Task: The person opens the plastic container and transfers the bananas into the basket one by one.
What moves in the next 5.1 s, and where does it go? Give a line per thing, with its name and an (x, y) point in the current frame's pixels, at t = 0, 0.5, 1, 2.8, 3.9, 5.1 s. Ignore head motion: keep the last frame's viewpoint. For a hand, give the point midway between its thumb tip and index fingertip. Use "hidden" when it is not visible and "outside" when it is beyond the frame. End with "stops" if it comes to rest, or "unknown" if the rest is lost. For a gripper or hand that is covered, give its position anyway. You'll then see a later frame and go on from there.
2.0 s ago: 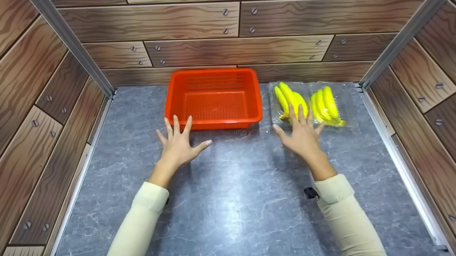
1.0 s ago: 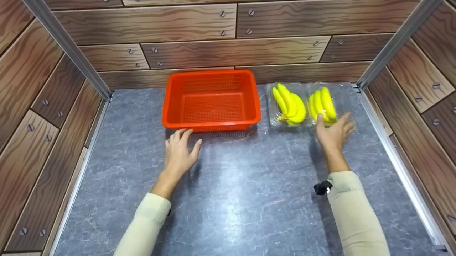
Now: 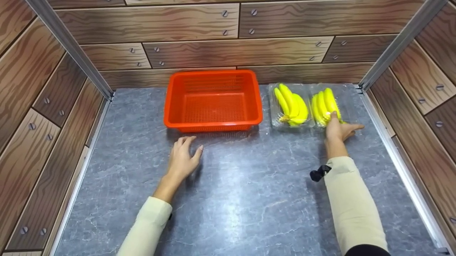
clear plastic clamshell container: (331, 105) (337, 110) (345, 118) (348, 146) (330, 155) (266, 159)
bunch of yellow bananas: (326, 106) (331, 111) (338, 121) (347, 153) (328, 161) (266, 166)
left hand: (207, 145) (206, 146) (209, 147) (334, 155) (313, 167) (250, 162)
right hand: (353, 123) (364, 129) (376, 135) (382, 146) (362, 152) (299, 154)

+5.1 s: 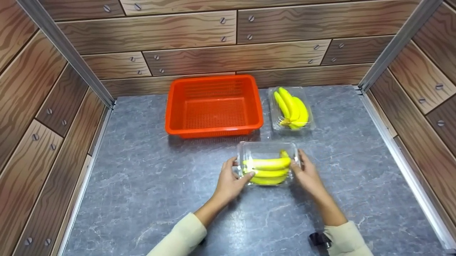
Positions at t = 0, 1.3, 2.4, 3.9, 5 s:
clear plastic clamshell container: (268, 163) (251, 163) (256, 163) stops
bunch of yellow bananas: (268, 171) (253, 171) (258, 168) stops
left hand: (252, 167) (240, 163) unknown
right hand: (301, 158) (284, 156) (284, 168) unknown

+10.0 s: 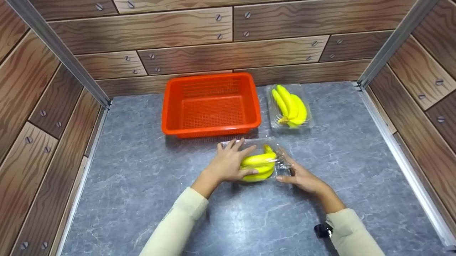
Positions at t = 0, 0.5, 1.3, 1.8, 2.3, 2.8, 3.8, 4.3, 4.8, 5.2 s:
left hand: (263, 161) (262, 159) (263, 156) (262, 154) (262, 155) (262, 156) (257, 132) (249, 117) (249, 116) (253, 132)

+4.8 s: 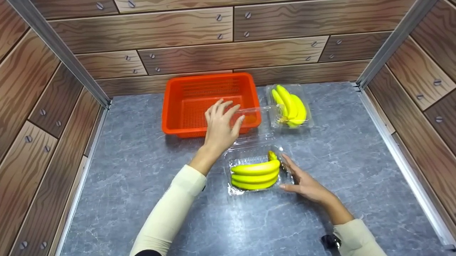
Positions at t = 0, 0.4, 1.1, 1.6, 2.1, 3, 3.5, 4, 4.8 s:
bunch of yellow bananas: (255, 175) (255, 175) (259, 174) (260, 174) (260, 174) (260, 174) (261, 170) (255, 160) (228, 154)
left hand: (249, 115) (254, 132) (268, 173) (268, 175) (269, 174) (268, 175) (265, 176) (258, 166) (231, 160)

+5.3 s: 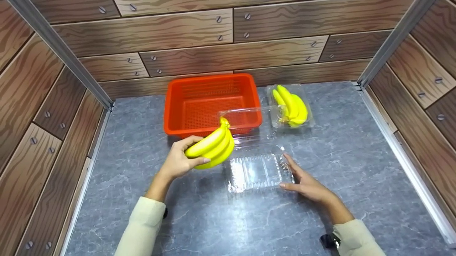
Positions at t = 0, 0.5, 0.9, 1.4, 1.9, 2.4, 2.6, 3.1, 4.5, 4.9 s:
bunch of yellow bananas: (212, 148) (198, 144) (191, 131) (192, 111) (187, 103) (192, 108) (192, 110) (196, 113) stops
left hand: (216, 155) (202, 149) (196, 137) (198, 116) (192, 106) (196, 115) (197, 117) (198, 121) (210, 145) (232, 157)

